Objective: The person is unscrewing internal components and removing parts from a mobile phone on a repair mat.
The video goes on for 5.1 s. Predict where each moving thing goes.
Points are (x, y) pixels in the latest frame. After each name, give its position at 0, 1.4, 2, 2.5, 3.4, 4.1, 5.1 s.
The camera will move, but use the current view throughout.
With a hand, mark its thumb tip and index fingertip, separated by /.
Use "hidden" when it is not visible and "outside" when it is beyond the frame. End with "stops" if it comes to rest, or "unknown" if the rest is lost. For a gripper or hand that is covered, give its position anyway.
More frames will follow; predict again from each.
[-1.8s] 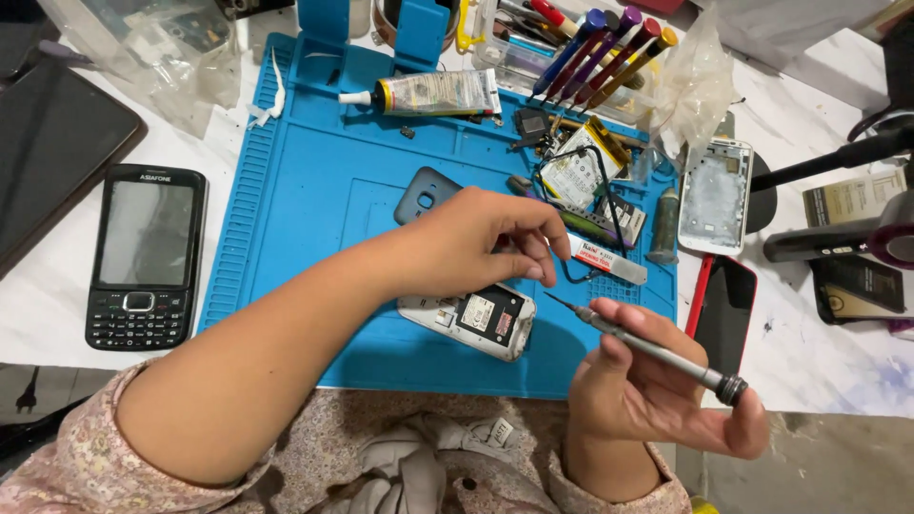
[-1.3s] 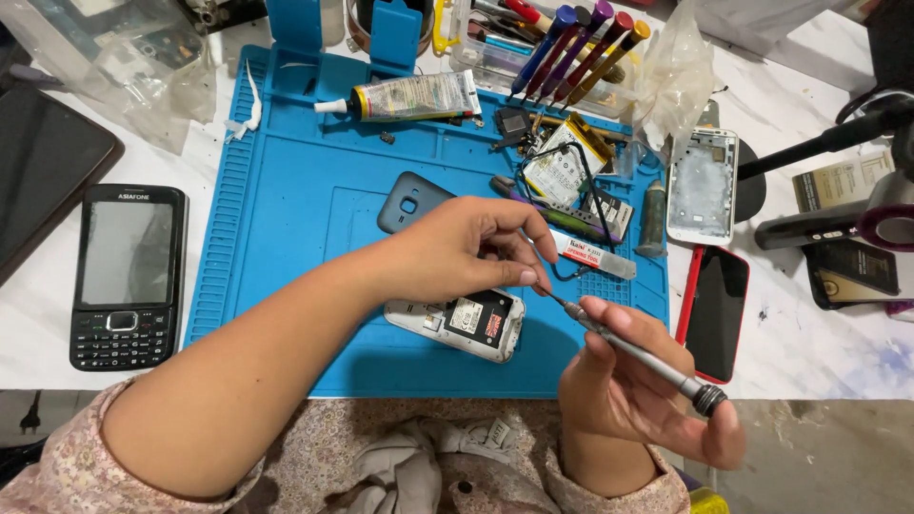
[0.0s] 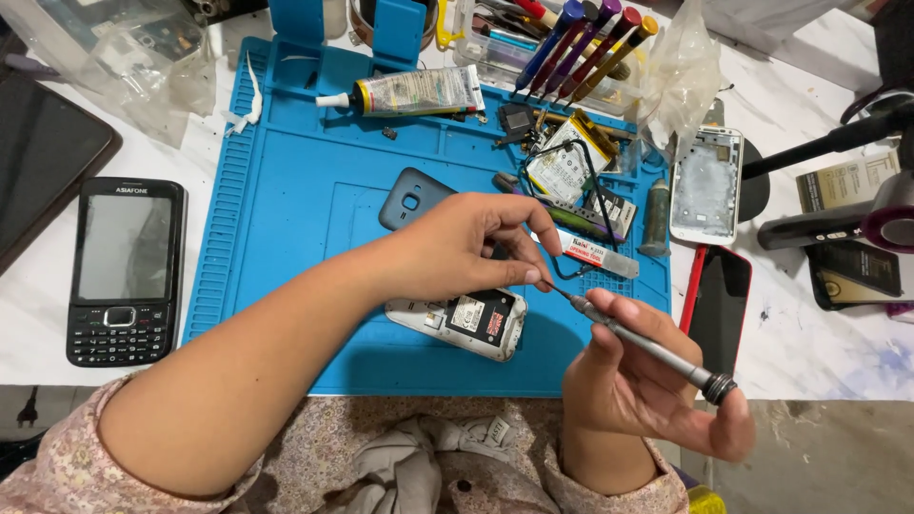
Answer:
gray precision screwdriver: (643, 344) (617, 295) (651, 317) (647, 316) (655, 312) (525, 284) (481, 278)
left hand: (542, 276)/(556, 260) (494, 260)/(495, 277) (525, 252)/(527, 261) (538, 263)/(542, 272) (549, 269)/(552, 272) (490, 150)/(496, 150) (494, 164)/(503, 162)
right hand: (609, 328)/(716, 398) (581, 285)/(700, 298) (619, 304)/(731, 353) (612, 305)/(725, 348) (617, 293)/(742, 348) (499, 293)/(569, 284) (495, 287)/(502, 276)

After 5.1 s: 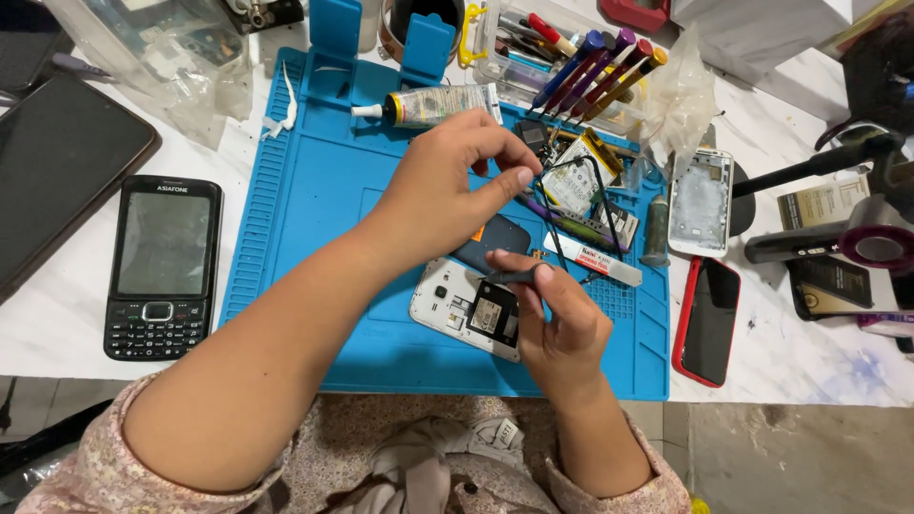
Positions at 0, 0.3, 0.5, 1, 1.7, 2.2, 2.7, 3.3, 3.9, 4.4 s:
gray precision screwdriver: (514, 278) (521, 274) (531, 271) (520, 274) (511, 282) (519, 290) (525, 289) (635, 291) (651, 304) (650, 300)
left hand: (528, 174)/(535, 173) (512, 189)/(520, 186) (506, 196)/(513, 196) (484, 216)/(490, 218) (481, 246)/(475, 243) (501, 203)/(503, 204) (509, 191)/(519, 193) (526, 224)/(566, 195) (549, 266)/(570, 239) (554, 267)/(564, 241)
right hand: (522, 288)/(540, 276) (510, 280)/(547, 258) (508, 276)/(557, 260) (511, 277)/(545, 257) (495, 289)/(530, 271) (499, 292)/(540, 287) (496, 288)/(550, 278) (615, 290)/(725, 305) (626, 300)/(754, 343) (624, 297)/(750, 333)

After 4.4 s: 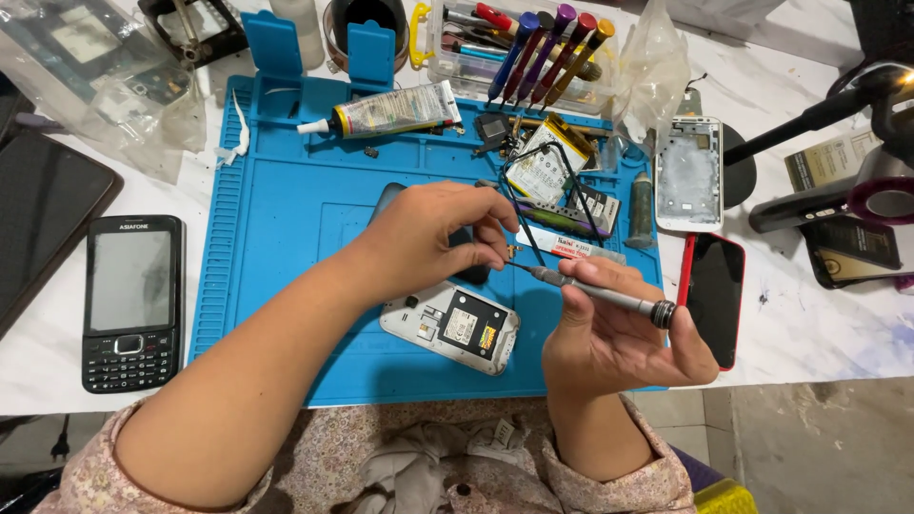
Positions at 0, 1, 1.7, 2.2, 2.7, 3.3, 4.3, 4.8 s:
gray precision screwdriver: (594, 290) (486, 272) (434, 256) (427, 252) (420, 252) (426, 267) (386, 253) (405, 289)
left hand: (508, 263)/(513, 235) (459, 171)/(458, 156) (403, 123)/(412, 126) (409, 128)/(416, 136) (412, 131)/(419, 139) (423, 134)/(428, 133) stops
right hand: (571, 289)/(698, 317) (458, 283)/(533, 257) (424, 271)/(459, 240) (416, 272)/(446, 242) (435, 269)/(433, 240) (401, 278)/(428, 253) (414, 279)/(390, 251) (423, 287)/(406, 291)

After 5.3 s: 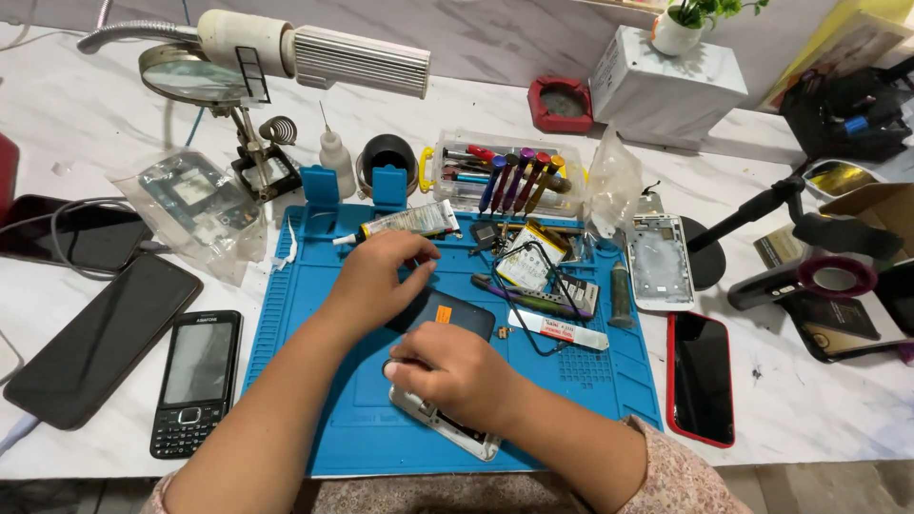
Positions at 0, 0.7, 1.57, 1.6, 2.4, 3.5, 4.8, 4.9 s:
gray precision screwdriver: (397, 367) (541, 231) (532, 239) (531, 240) (494, 260) (519, 263) stops
left hand: (431, 267)/(434, 259) (442, 296)/(445, 292) (477, 320)/(470, 322) (478, 319)/(470, 321) (446, 275)/(451, 254) (456, 277)/(451, 261) (457, 280)/(458, 266) (458, 279)/(457, 267)
right hand: (395, 360)/(387, 358) (522, 240)/(588, 201) (514, 244)/(579, 206) (513, 244)/(577, 206) (485, 270)/(526, 240) (504, 270)/(566, 251) stops

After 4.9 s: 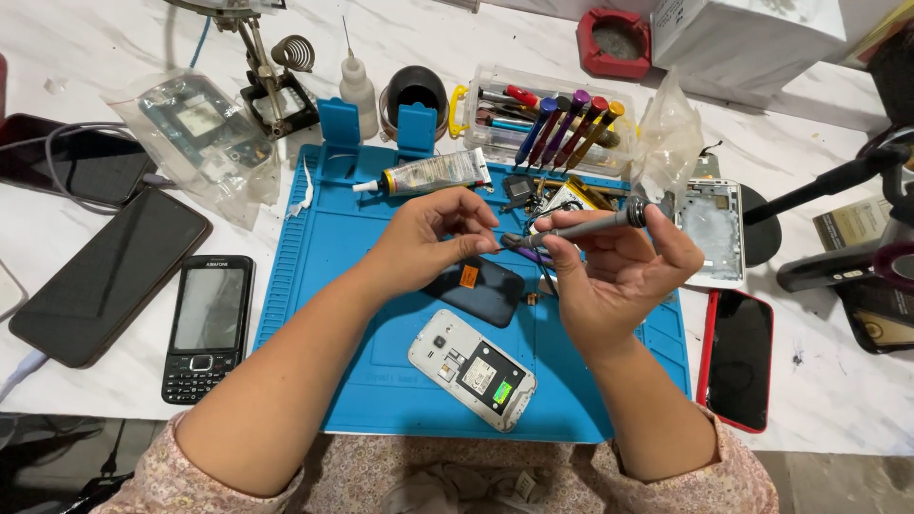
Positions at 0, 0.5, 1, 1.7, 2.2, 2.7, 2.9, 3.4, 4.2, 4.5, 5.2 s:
gray precision screwdriver: (577, 230) (582, 228) (577, 230) (569, 246) (571, 244) (588, 235) (596, 230) (488, 289) (427, 330) (407, 340) (409, 358)
left hand: (493, 241)/(493, 227) (478, 282)/(481, 282) (470, 289)/(467, 303) (499, 238)/(498, 252) (504, 239)/(503, 253) (507, 234)/(509, 240) (508, 232)/(512, 233) (415, 157)/(435, 164) (413, 160)/(435, 165) (414, 160)/(436, 167) (418, 169)/(432, 175)
right hand: (552, 237)/(641, 219) (557, 234)/(647, 219) (554, 236)/(642, 221) (542, 254)/(645, 244) (542, 251)/(649, 243) (553, 239)/(664, 229) (556, 234)/(675, 220) (466, 311)/(539, 256) (410, 349)/(434, 308) (408, 352)/(405, 329) (409, 379)/(405, 363)

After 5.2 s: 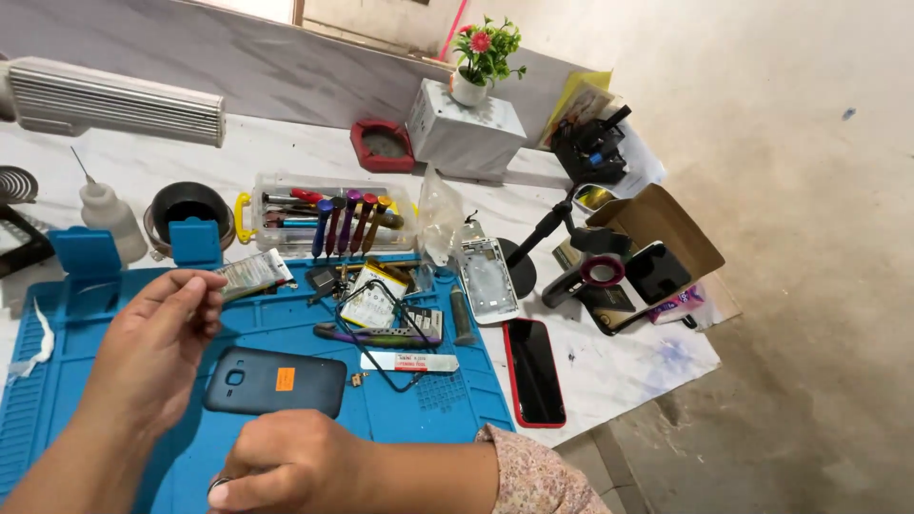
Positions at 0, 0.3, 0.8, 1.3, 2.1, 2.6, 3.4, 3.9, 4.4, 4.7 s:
gray precision screwdriver: (219, 487) (225, 495) (225, 503) (216, 500) (203, 486) outside outside (327, 362) (374, 311) (377, 318)
left hand: (202, 282)/(220, 284) (201, 281)/(220, 281) (205, 277)/(224, 279) (201, 278)/(220, 281) (203, 282)/(227, 281) (244, 306)/(250, 305) (318, 382)/(317, 390) (301, 340)/(295, 350) (302, 337)/(308, 322) (302, 344)/(307, 322)
right hand: (225, 511)/(212, 494) outside outside outside/(198, 507) (194, 493)/(177, 484) outside outside/(213, 509) (316, 385)/(378, 329) (361, 314)/(420, 294) (365, 322)/(429, 300)

